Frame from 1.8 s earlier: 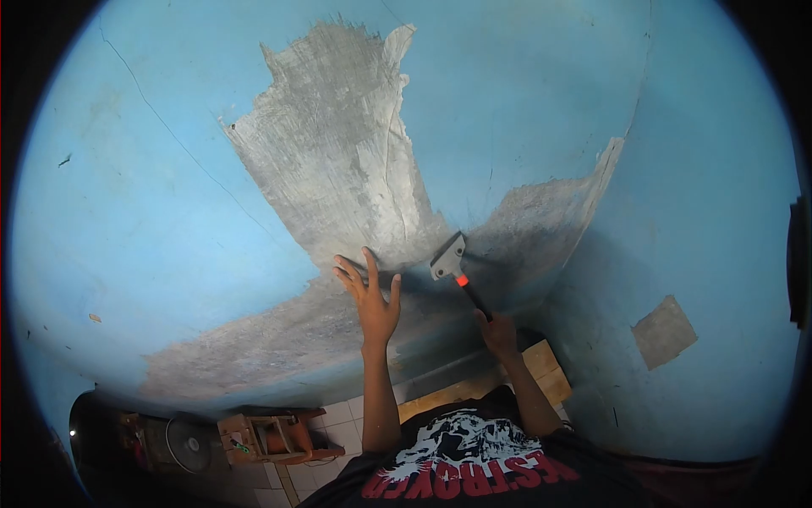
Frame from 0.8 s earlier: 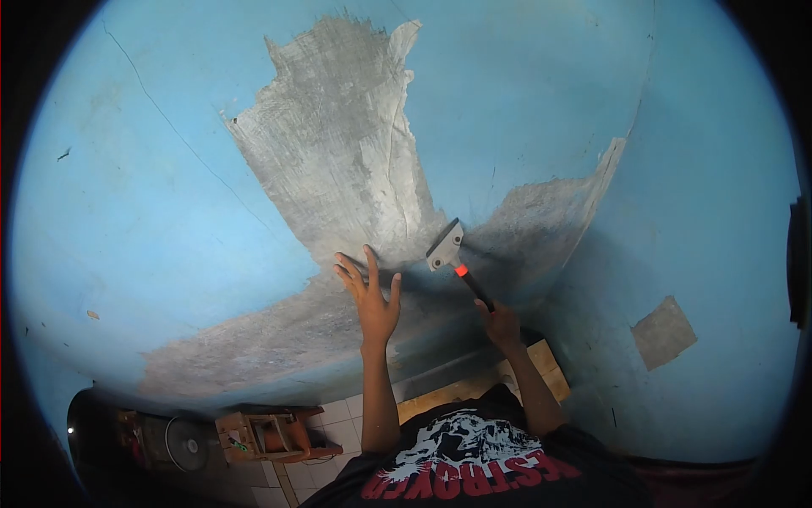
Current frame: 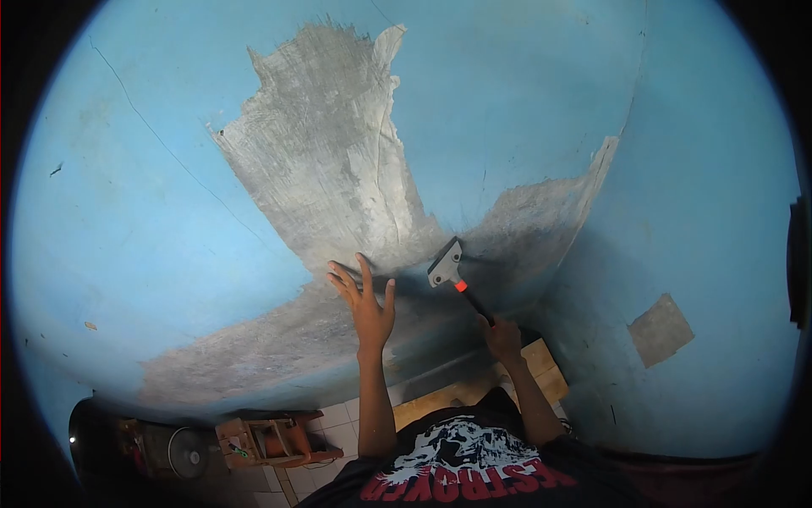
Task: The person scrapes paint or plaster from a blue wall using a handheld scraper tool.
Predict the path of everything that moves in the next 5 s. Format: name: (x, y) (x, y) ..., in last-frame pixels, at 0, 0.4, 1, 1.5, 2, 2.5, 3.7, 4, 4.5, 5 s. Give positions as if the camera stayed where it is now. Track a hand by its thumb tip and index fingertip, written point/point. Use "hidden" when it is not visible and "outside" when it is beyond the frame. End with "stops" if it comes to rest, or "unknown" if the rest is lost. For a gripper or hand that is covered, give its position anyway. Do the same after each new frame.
paint scraper with black and orange handle: (461, 286) (461, 288) (444, 266) (437, 236) (463, 253) (469, 263) (462, 231) (452, 270) (456, 265) (456, 249)
right hand: (478, 320)/(488, 324) (476, 317)/(488, 323) (463, 298)/(476, 304) (456, 282)/(468, 291) (481, 312)/(480, 299) (487, 328)/(491, 299) (462, 309)/(474, 282) (458, 332)/(468, 307) (467, 327)/(474, 302) (471, 319)/(477, 292)

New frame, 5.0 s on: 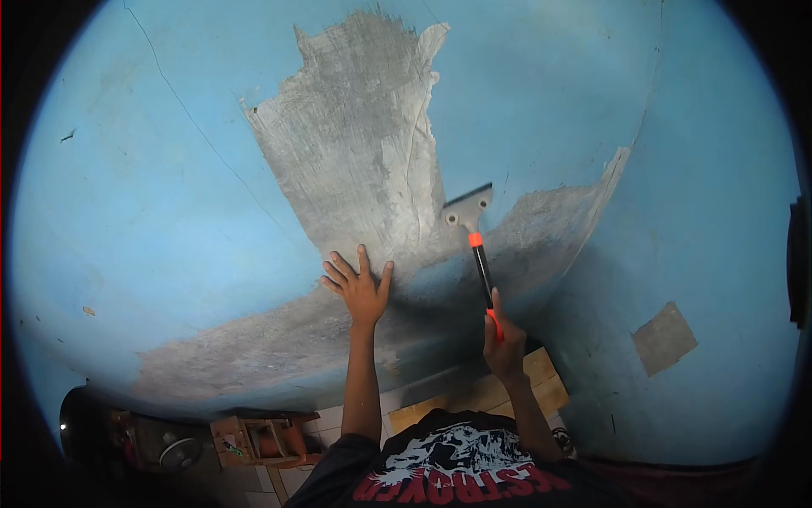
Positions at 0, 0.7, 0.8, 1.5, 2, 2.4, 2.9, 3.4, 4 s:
paint scraper with black and orange handle: (477, 249) (481, 264) (480, 250) (478, 266) (480, 260) (482, 265) (481, 252) (485, 253) (485, 260)

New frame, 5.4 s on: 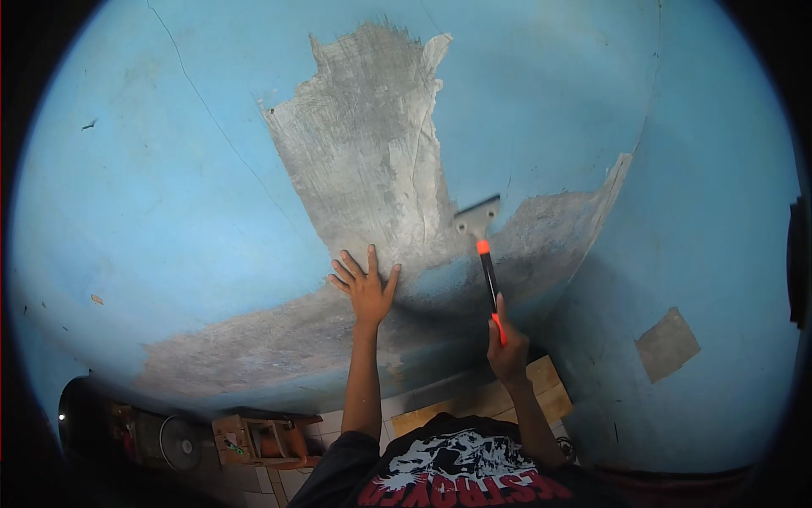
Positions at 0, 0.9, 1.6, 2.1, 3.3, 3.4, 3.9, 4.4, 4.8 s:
paint scraper with black and orange handle: (485, 255) (483, 251) (482, 256) (484, 245) (481, 242) (481, 232) (479, 249) stops

